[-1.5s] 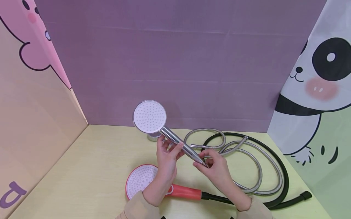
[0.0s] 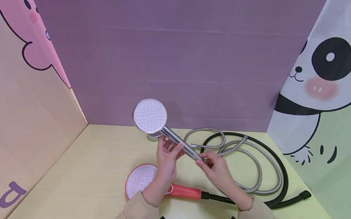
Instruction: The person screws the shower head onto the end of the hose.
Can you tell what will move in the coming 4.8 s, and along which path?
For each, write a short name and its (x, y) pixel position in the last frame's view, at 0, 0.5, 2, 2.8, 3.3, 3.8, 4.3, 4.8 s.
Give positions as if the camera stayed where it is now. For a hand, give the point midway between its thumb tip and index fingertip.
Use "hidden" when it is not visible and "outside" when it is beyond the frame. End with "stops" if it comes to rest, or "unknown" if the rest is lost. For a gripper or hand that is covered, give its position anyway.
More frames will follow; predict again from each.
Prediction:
chrome shower head with white face: (163, 129) (161, 131) (162, 133) (167, 134) (169, 144) (170, 155) (169, 160) (169, 161)
left hand: (172, 137) (171, 137) (173, 140) (174, 146) (169, 147) (159, 144) (148, 139) (144, 136)
right hand: (191, 159) (191, 157) (189, 153) (193, 150) (194, 157) (192, 163) (191, 166) (190, 169)

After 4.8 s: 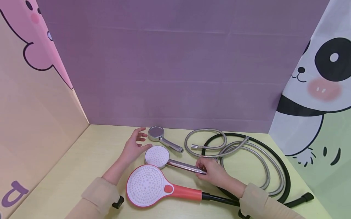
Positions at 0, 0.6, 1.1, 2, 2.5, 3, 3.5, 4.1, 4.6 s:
small all-chrome shower head: (163, 140) (163, 140) (163, 140) (164, 140) (167, 142) (173, 140) (179, 138) stops
left hand: (145, 136) (145, 135) (146, 137) (146, 141) (151, 140) (159, 139) (167, 139) (176, 144) (182, 147)
right hand: (191, 170) (187, 160) (175, 145) (173, 144) (178, 140) (180, 135) (184, 130) (191, 128) (195, 138)

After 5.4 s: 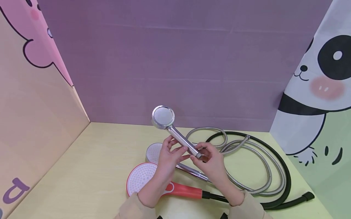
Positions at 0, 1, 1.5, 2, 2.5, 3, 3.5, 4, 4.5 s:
small all-chrome shower head: (173, 130) (168, 132) (163, 132) (162, 134) (161, 134) (163, 135) (162, 134) (161, 134) (160, 131)
left hand: (177, 139) (172, 141) (167, 142) (166, 143) (166, 144) (167, 144) (166, 144) (166, 144) (164, 141)
right hand: (188, 152) (184, 158) (198, 145) (198, 139) (195, 141) (194, 144) (199, 140) (203, 134) (205, 135)

